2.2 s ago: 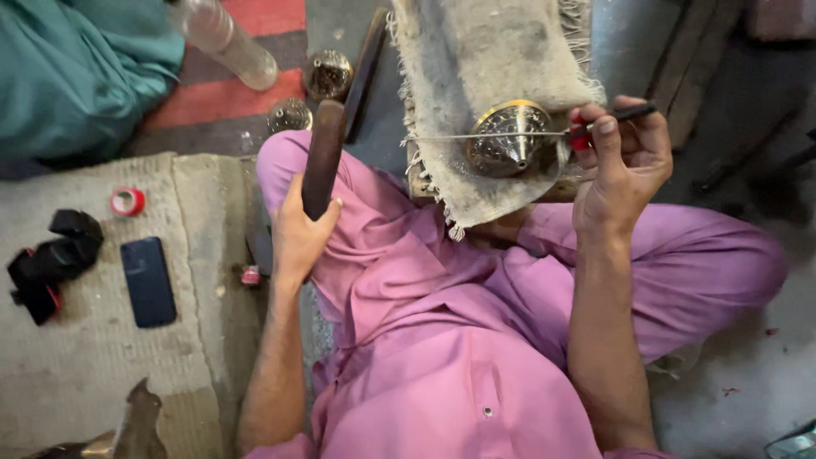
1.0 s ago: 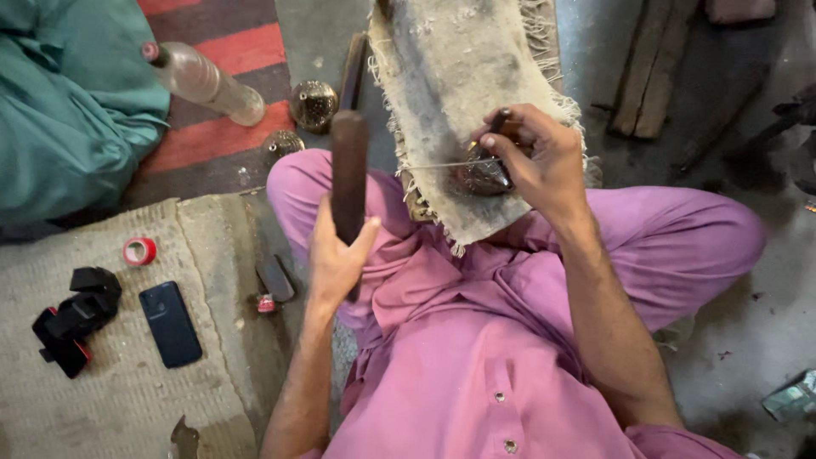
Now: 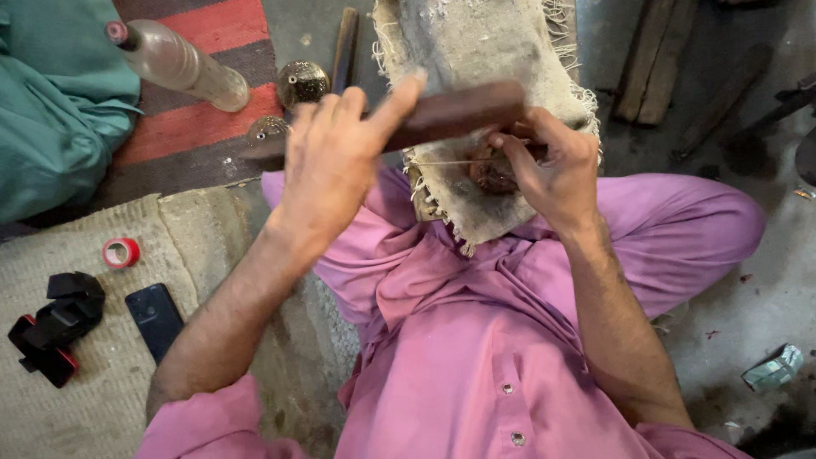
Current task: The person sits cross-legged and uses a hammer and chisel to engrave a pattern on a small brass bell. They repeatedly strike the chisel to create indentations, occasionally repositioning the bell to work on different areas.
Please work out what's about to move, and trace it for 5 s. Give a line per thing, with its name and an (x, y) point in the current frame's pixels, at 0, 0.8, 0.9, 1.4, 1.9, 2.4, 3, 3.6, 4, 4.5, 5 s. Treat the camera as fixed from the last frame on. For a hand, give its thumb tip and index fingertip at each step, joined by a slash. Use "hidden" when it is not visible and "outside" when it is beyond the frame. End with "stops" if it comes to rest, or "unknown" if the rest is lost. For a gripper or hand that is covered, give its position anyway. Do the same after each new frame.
dark wooden mallet stick: (395, 125) (428, 96) (398, 105) (426, 93) (407, 97) (363, 122) (342, 177) (386, 211) (400, 194) (403, 184) (396, 174)
small dark metal chisel: (504, 135) (509, 122) (508, 128) (508, 122) (510, 124) (599, 86) (511, 97) (469, 127) stops
left hand: (365, 129)/(414, 73) (389, 123)/(430, 47) (390, 115)/(431, 46) (387, 113)/(430, 43) (385, 103)/(436, 45) (380, 160)/(356, 101) (379, 197)/(351, 183) (422, 230)/(384, 205) (421, 218)/(386, 184) (407, 209)/(378, 156) (403, 204)/(377, 146)
right hand: (502, 135)/(507, 116) (501, 130)/(509, 100) (502, 130)/(511, 100) (501, 129)/(509, 107) (500, 129)/(507, 105) (583, 85)/(586, 71) (510, 113)/(501, 96) (481, 146)/(462, 121) (479, 143)/(460, 120) (480, 143)/(461, 124) (481, 144)/(465, 127)

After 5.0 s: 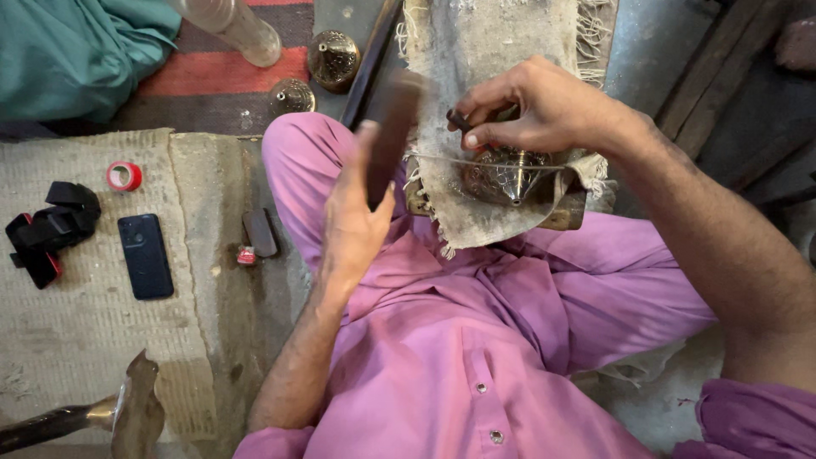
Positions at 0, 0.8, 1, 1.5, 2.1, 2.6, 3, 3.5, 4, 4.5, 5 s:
dark wooden mallet stick: (384, 156) (369, 143) (369, 145) (377, 150) (374, 139) (360, 146) (381, 153) (393, 143) (407, 145) (395, 128) (410, 134)
small dark metal chisel: (463, 124) (464, 123) (463, 122) (466, 121) (466, 113) (459, 126) (489, 109) (484, 110) (489, 117) stops
left hand: (386, 188)/(368, 122) (379, 180)/(365, 115) (378, 175)/(362, 113) (377, 167)/(357, 104) (385, 172)/(357, 111) (376, 183)/(360, 119) (395, 186)/(369, 135) (408, 174)/(382, 117) (401, 166)/(380, 103) (400, 161)/(389, 93) (401, 153)/(390, 87)
right hand: (473, 146)/(462, 125) (473, 143)/(460, 125) (475, 141)/(464, 127) (476, 140)/(464, 129) (472, 134)/(460, 115) (472, 144)/(454, 123) (493, 126)/(481, 112) (488, 136)/(482, 112) (491, 135)/(481, 118) (496, 137)/(489, 122) (498, 139)/(489, 121)

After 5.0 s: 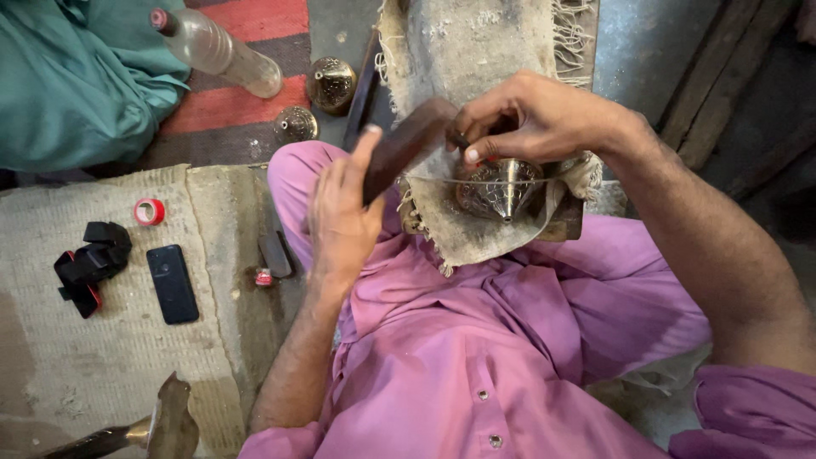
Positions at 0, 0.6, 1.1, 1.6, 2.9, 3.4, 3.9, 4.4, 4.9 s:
dark wooden mallet stick: (385, 166) (374, 157) (374, 161) (369, 153) (386, 165) (386, 163) (382, 167) (357, 189) (397, 315)
small dark metal chisel: (463, 144) (461, 143) (457, 138) (452, 137) (475, 134) (476, 144) (473, 148) (558, 110) (581, 197)
left hand: (381, 183)/(359, 125) (374, 189)/(357, 130) (370, 191)/(356, 127) (380, 185)/(340, 133) (400, 192)/(370, 145) (386, 189)/(370, 127) (374, 191)/(368, 132) (361, 229)/(347, 183) (405, 269)/(403, 242)
right hand: (470, 165)/(461, 147) (469, 166)/(458, 147) (467, 160)/(456, 149) (457, 153)/(441, 141) (484, 155)/(470, 138) (481, 165)/(473, 142) (481, 167)/(467, 142) (542, 126)/(534, 117) outside

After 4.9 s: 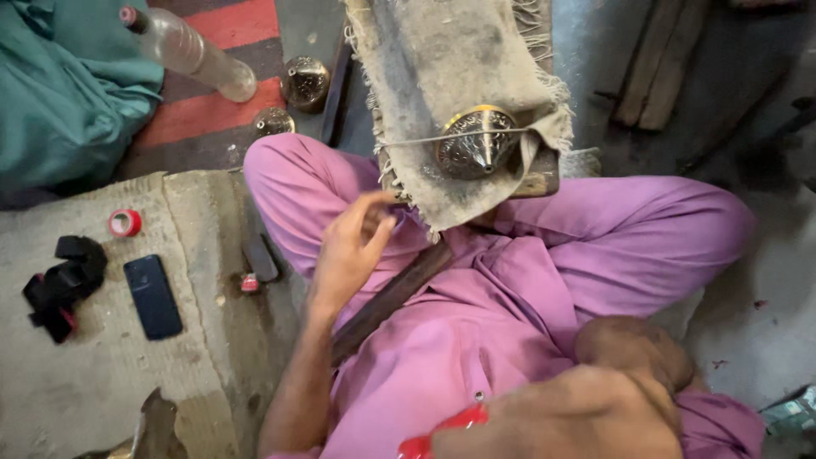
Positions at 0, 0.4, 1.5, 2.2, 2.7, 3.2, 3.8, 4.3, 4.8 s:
small dark metal chisel: (552, 105) (579, 173) (508, 155) (503, 160) (502, 167) (516, 148) (515, 175) (509, 192) (524, 180)
engraved conical brass bell: (272, 124) (272, 124) (272, 124) (253, 142) (231, 134) (463, 162) (457, 142) stops
thin holding cord: (459, 134) (465, 135) (442, 140) (439, 141) (437, 144) (444, 153) (454, 165) (457, 170) (462, 158)
left hand: (391, 227)/(387, 202) (433, 159)/(430, 150) (246, 64)/(248, 57) (274, 134)/(225, 106) (254, 114)/(192, 81) (471, 209)/(433, 132) (469, 192)/(435, 116) (467, 97)/(447, 51) (430, 31)/outside
right hand: (474, 420)/(458, 406) (573, 167)/(577, 145) (508, 159)/(504, 127) (491, 152)/(500, 132) (488, 148)/(498, 132) (470, 125)/(485, 107) (463, 150)/(475, 125) (469, 160)/(489, 139) (494, 152)/(506, 129)

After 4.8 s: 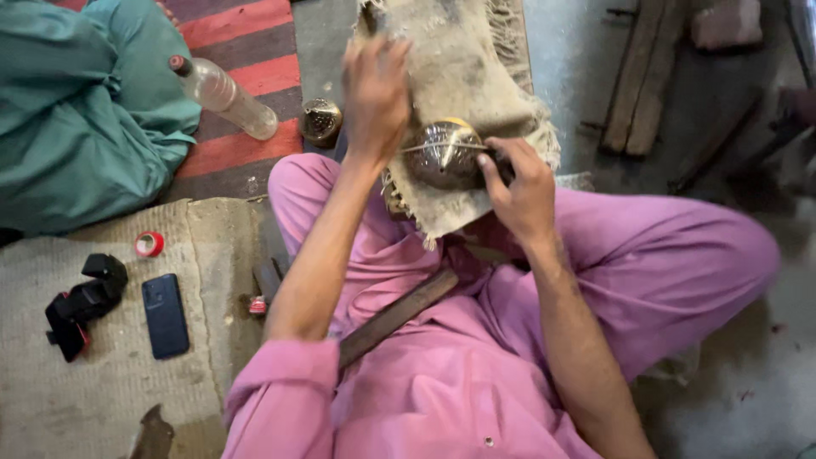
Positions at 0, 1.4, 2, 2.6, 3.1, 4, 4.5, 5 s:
dark wooden mallet stick: (395, 319) (395, 319) (385, 315) (301, 294) (332, 160) (360, 52) (390, 58) (395, 63)
small dark metal chisel: (501, 164) (551, 133) (520, 87) (469, 90) (460, 76) (451, 71) stops
thin holding cord: (444, 144) (414, 109) stops
left hand: (411, 36)/outside (413, 174)/(390, 136) (376, 302)/(369, 278) (285, 262)/(301, 252) (338, 154)/(334, 110) (358, 3)/outside (357, 38)/outside (371, 36)/outside
right hand: (473, 141)/(482, 120) (536, 123)/(540, 116) (513, 92)/(519, 82) (458, 90)/(464, 84) (447, 79)/(453, 67) (435, 70)/(443, 59) (442, 57)/(449, 42) (443, 64)/(448, 45)

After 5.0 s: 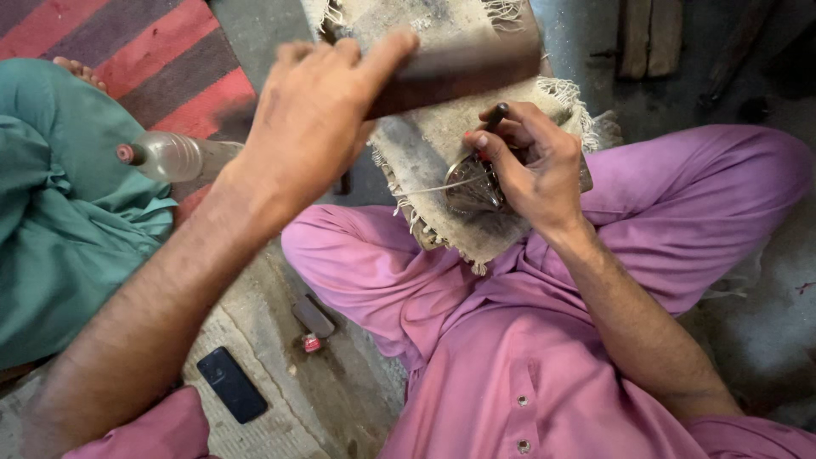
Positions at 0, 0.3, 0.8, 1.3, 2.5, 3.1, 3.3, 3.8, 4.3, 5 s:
dark wooden mallet stick: (383, 87) (368, 83) (401, 66) (355, 73) (374, 68) (398, 62) (400, 55) (384, 61) (416, 51) (413, 57)
left hand: (373, 112)/(407, 39) (363, 78)/(406, 30) (379, 108)/(400, 26) (358, 70)/(409, 27) (357, 81)/(411, 30) (367, 105)/(383, 29) (362, 101)/(390, 15) (361, 74)/(408, 23) (384, 100)/(408, 23) (379, 106)/(406, 21)
right hand: (473, 122)/(473, 97) (482, 133)/(483, 109) (484, 135)/(484, 114) (476, 125)/(475, 98) (487, 129)/(485, 113) stops

